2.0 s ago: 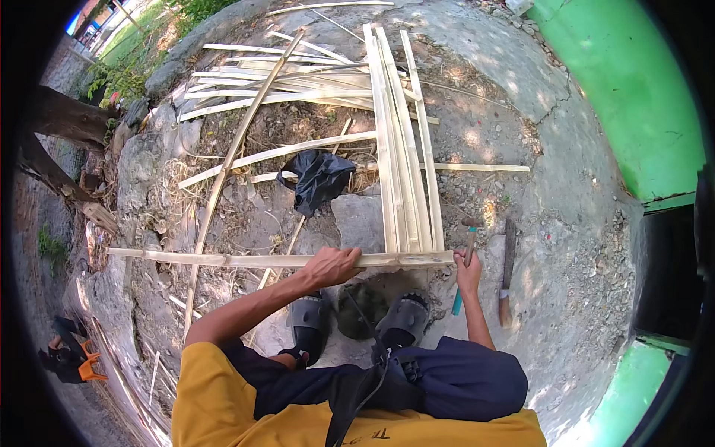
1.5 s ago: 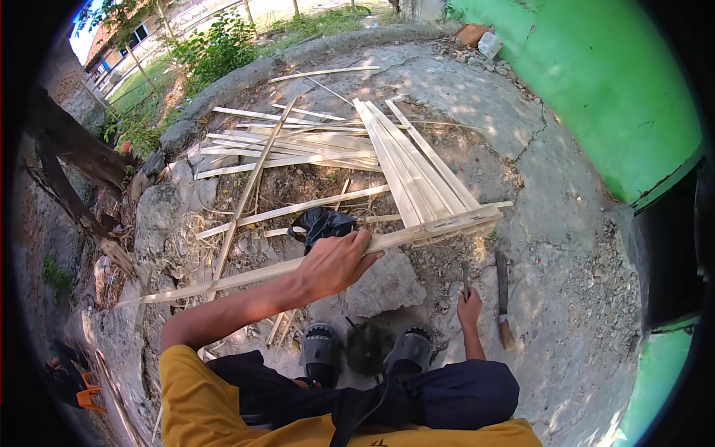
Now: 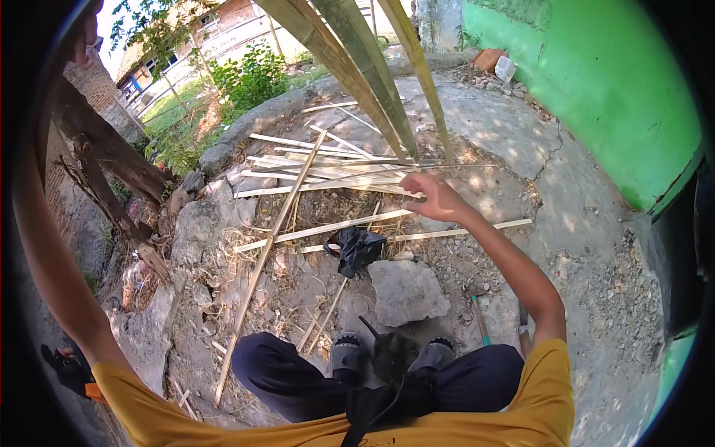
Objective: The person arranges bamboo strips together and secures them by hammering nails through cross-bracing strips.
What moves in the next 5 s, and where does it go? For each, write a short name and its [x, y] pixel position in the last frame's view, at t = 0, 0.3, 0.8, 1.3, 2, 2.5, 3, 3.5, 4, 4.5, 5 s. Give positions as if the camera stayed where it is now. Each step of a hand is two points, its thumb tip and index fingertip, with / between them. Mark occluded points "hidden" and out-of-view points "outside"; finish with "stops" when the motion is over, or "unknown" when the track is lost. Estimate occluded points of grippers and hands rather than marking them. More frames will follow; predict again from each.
bamboo slat panel with cross-brace: hidden hidden [477, 78] [424, 66] [369, 67] [333, 173] [367, 247] [395, 307] [390, 311] [391, 305] [391, 305]
right hand: [410, 197]/[407, 186] [390, 221]/[386, 203] [458, 161]/[465, 132] [473, 124]/[464, 111] [451, 138]/[424, 116] [466, 201]/[453, 195] [457, 242]/[448, 240] [470, 291]/[460, 285] [471, 311]/[468, 324] [470, 285]/[468, 266] [447, 298]/[445, 280]

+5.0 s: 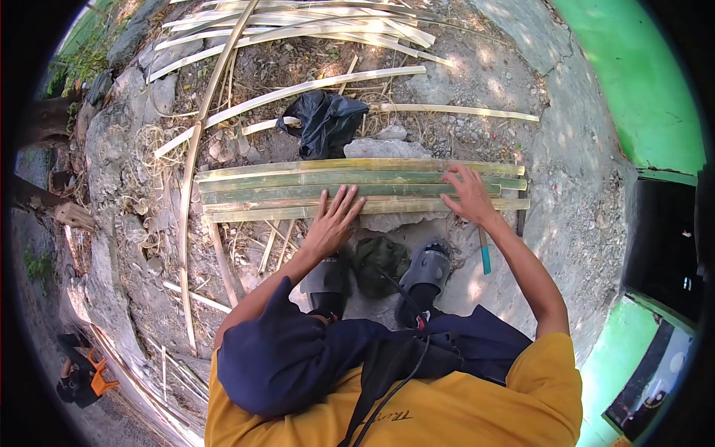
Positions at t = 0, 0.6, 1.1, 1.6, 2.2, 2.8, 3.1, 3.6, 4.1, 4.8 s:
long tan bamboo strip: [192, 151] [192, 151] [192, 151] [192, 151] [192, 151] [192, 151] [192, 151] [192, 151] [192, 151] [180, 129]
left hand: [351, 228]/[363, 194] [355, 223]/[368, 197] [354, 210]/[361, 181] [335, 205]/[315, 151] [331, 209]/[315, 157] [325, 182]/[316, 152] [334, 185]/[322, 152] [352, 199]/[344, 166] [355, 205]/[347, 171] [348, 210]/[342, 169]
right hand: [447, 193]/[448, 171] [449, 195]/[447, 180] [455, 180]/[455, 168] [449, 167]/[455, 152] [420, 227]/[424, 185] [430, 219]/[434, 178] [436, 215]/[439, 176] [403, 89]/[404, 62] [295, 35]/[281, 22] [226, 69]/[216, 67]

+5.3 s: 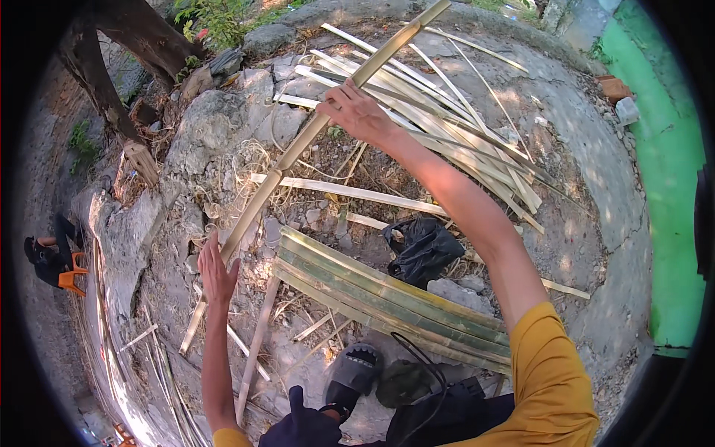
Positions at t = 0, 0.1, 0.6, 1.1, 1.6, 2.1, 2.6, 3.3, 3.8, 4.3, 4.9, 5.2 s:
long tan bamboo strip: [285, 160] [282, 157] [168, 188] [222, 217] stops
pale bamboo slat with dark back: [380, 198] [380, 198] [380, 198] [401, 190] [419, 305] [415, 340] [414, 342] [411, 344] [410, 342] stops
left hand: [238, 260]/[214, 233] [231, 256]/[217, 235] [155, 276]/[144, 261] [193, 309]/[178, 295] [281, 267]/[268, 239] [281, 268]/[275, 253] [280, 267]/[269, 252] stops
right hand: [332, 110]/[323, 103] [331, 104]/[322, 96] [387, 155]/[375, 146] [435, 201]/[435, 191] [484, 322]/[486, 312] [458, 360]/[466, 349] [511, 378]/[518, 374] [515, 375]/[517, 374] stops

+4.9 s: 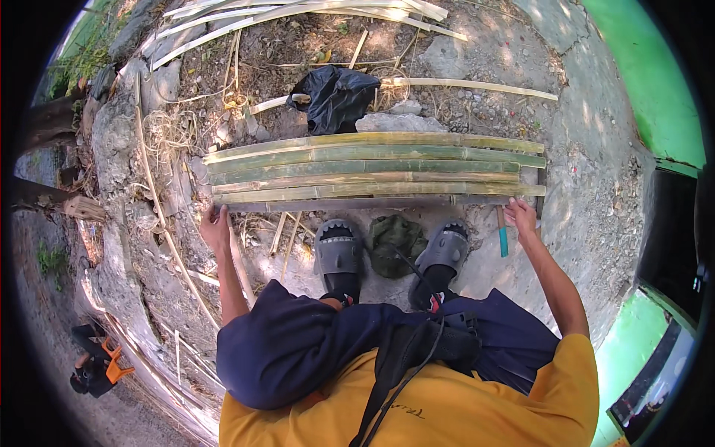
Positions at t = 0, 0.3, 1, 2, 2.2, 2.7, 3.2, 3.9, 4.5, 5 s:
thin bamboo stick: [295, 228] [295, 228] [295, 228] [286, 236] [285, 244] [262, 268] [242, 289] hidden hidden hidden
left hand: [224, 203]/[212, 202] [222, 204]/[212, 201] [253, 219]/[239, 219] [268, 287]/[268, 285] [266, 306]/[267, 305] [251, 370]/[253, 371] [211, 349]/[195, 336] [266, 235]/[257, 232] [211, 282]/[196, 281] [233, 224]/[217, 218]
right hand: [510, 196]/[508, 198] [511, 194]/[510, 194] [507, 195]/[507, 195] [518, 187]/[514, 190] [519, 186]/[514, 189] [518, 185]/[514, 188] [523, 191]/[518, 194] [525, 191]/[520, 193] [520, 195]/[515, 198] [514, 193]/[510, 194]

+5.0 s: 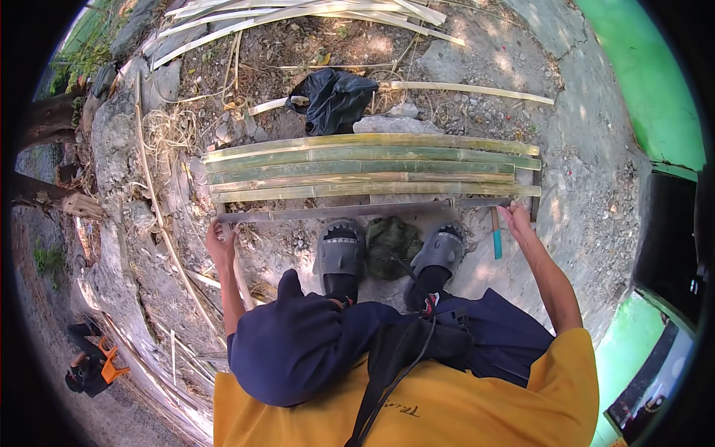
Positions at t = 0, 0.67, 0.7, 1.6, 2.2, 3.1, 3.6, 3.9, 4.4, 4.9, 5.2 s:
hammer with teal grip: [496, 230] [496, 230] [496, 230] [496, 230] [496, 230] [496, 230] [496, 230] [496, 230] [509, 225] [509, 264] [505, 249]
pale bamboo slat with dark back: [372, 209] [371, 198] [372, 197] [379, 191] [378, 190] [381, 192] [374, 193] stops
left hand: [232, 224]/[216, 217] [229, 207]/[213, 202] [231, 206]/[214, 202] [226, 200]/[217, 195] [225, 195]/[217, 194] [225, 193]/[216, 192] [221, 193]/[215, 190] stops
right hand: [510, 197]/[506, 198] [510, 193]/[506, 193] [512, 193]/[508, 192] [509, 190]/[515, 189] [509, 192]/[511, 193] [508, 191]/[511, 191] [508, 220]/[518, 213] [489, 228]/[499, 219] [508, 232]/[514, 228] [511, 258]/[515, 253] [500, 173]/[500, 162]

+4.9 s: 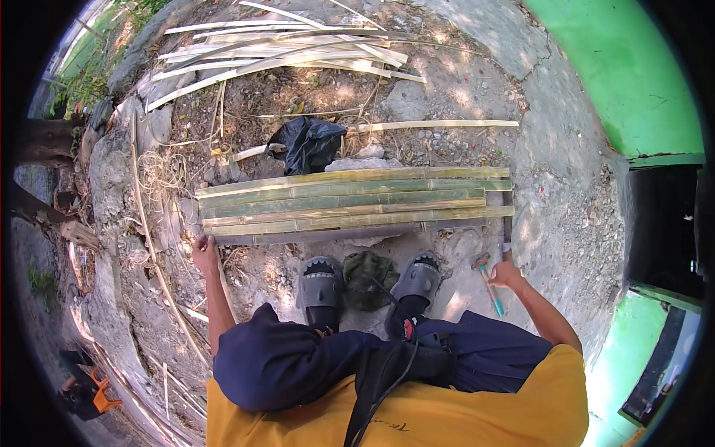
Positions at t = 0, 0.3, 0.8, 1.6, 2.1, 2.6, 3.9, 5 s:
black plastic bag: [307, 144] [307, 144] [307, 144] [321, 137] [318, 143] [321, 139] [312, 140] [312, 140]
left hand: [213, 232]/[207, 230] [209, 234]/[203, 231] [230, 250]/[223, 244] [235, 282]/[218, 278] [234, 283]/[222, 277] [232, 283]/[222, 278] [231, 280]/[221, 277] [225, 279]/[215, 273]
right hand: [492, 281]/[496, 276] [468, 200]/[467, 190] [295, 146]/[290, 149] [324, 124]/[323, 119] [320, 130]/[320, 127] [329, 121]/[327, 120] [396, 111]/[401, 114] [465, 220]/[452, 225]

